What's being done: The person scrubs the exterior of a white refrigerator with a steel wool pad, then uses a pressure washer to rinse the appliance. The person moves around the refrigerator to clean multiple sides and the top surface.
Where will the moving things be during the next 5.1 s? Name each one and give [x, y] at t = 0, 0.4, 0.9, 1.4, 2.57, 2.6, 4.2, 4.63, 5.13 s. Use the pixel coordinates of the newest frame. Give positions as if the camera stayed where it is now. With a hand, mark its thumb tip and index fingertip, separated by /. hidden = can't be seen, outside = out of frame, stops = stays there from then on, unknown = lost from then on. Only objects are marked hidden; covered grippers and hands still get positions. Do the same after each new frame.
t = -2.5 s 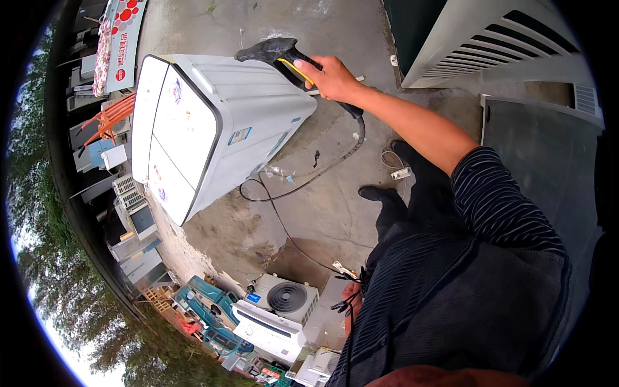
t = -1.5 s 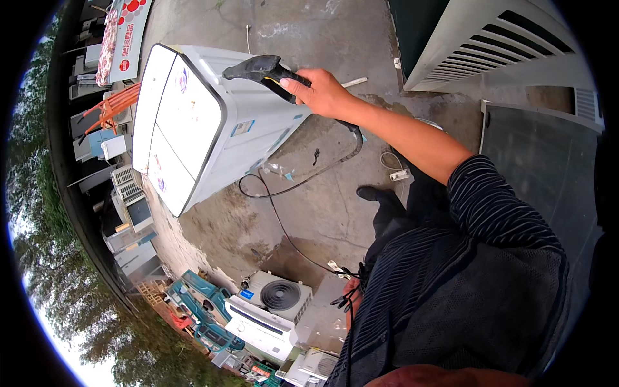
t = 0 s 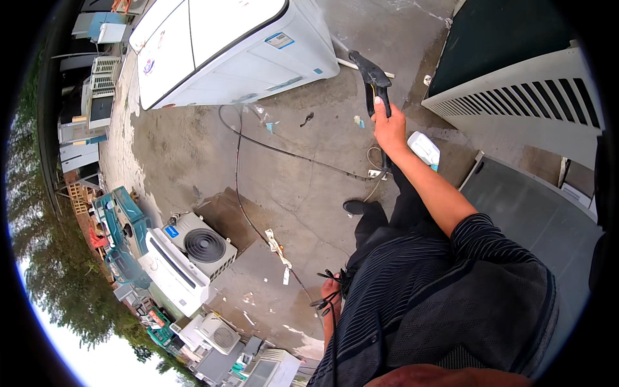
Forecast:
black pressure washer gun with yellow trigger: [374, 80] [339, 92] [226, 132] [213, 143] [260, 148] [260, 150] [179, 153] [157, 148] [143, 132]
black pressure washer hose: [290, 155] [268, 179] [250, 206] [242, 194] [258, 208] [257, 209] [197, 191] [171, 171] [156, 185]
left hand: [338, 274]/[342, 274] [355, 291]/[355, 292] [335, 292]/[338, 291] [340, 291]/[343, 290] [277, 294]/[280, 294] [277, 294]/[280, 293] [234, 268]/[237, 268] [185, 248]/[188, 247] [158, 213]/[159, 214]
right hand: [376, 99]/[376, 113] [344, 109]/[353, 122] [242, 149]/[262, 140] [226, 155]/[241, 144] [262, 166]/[287, 163] [263, 167]/[287, 165] [184, 167]/[193, 165] [158, 158]/[167, 159] [145, 147]/[152, 152]

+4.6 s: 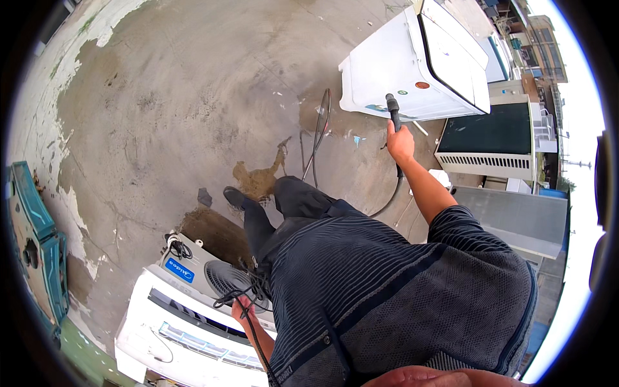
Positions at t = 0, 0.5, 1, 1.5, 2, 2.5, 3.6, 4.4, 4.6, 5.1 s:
black pressure washer gun with yellow trigger: [394, 108] [375, 70] [381, 47] [346, 6] [357, 6] outside outside outside outside outside
black pressure washer hose: [319, 145] [284, 159] [259, 100] [224, 53] [232, 24] outside outside outside outside outside
left hand: [237, 296]/[240, 294] [158, 231]/[163, 234] [138, 116]/[140, 120] [129, 71]/[130, 76] [182, 11]/[181, 14] outside outside outside outside outside
right hand: [389, 120]/[398, 131] [370, 89]/[374, 105] [365, 53]/[366, 70] [331, 11]/[332, 28] [342, 3]/[337, 18] outside outside outside outside outside

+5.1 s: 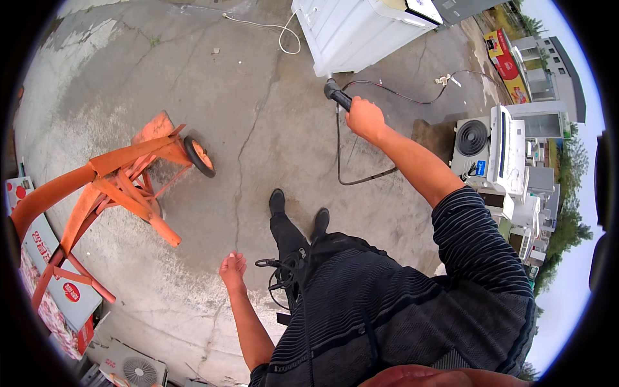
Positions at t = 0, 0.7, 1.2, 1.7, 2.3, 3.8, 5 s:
black pressure washer gun with yellow trigger: [337, 94] [343, 67] [456, 193] [466, 307] [476, 310] [509, 264] [530, 149]
black pressure washer hose: [346, 184] [348, 178] [406, 246] [386, 220] [436, 242] [475, 230] [515, 119]
left hand: [232, 256]/[236, 254] [236, 272]/[240, 271] [302, 204]/[289, 211] [388, 213]/[389, 222] [437, 237]/[438, 243] [481, 214]/[484, 215] [532, 93]/[530, 93]
right hand: [349, 115]/[358, 109] [350, 100]/[362, 95] [443, 206]/[432, 207] [461, 306]/[458, 300] [470, 312]/[467, 306] [506, 259]/[506, 258] [529, 146]/[529, 147]

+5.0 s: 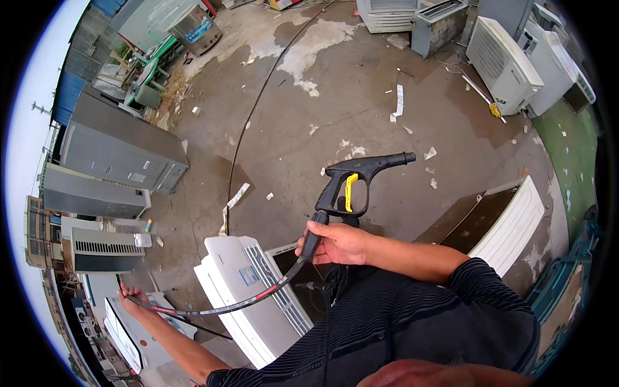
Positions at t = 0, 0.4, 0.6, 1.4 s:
black pressure washer gun with yellow trigger: [354, 176] [425, 44] [430, 19] outside
black pressure washer hose: [189, 313] [231, 24] outside [291, 10]
left hand: [117, 284]/[122, 276] outside outside [239, 126]/[243, 129]
right hand: [315, 218]/[310, 233] [411, 41]/[397, 43] [429, 12]/[417, 10] outside

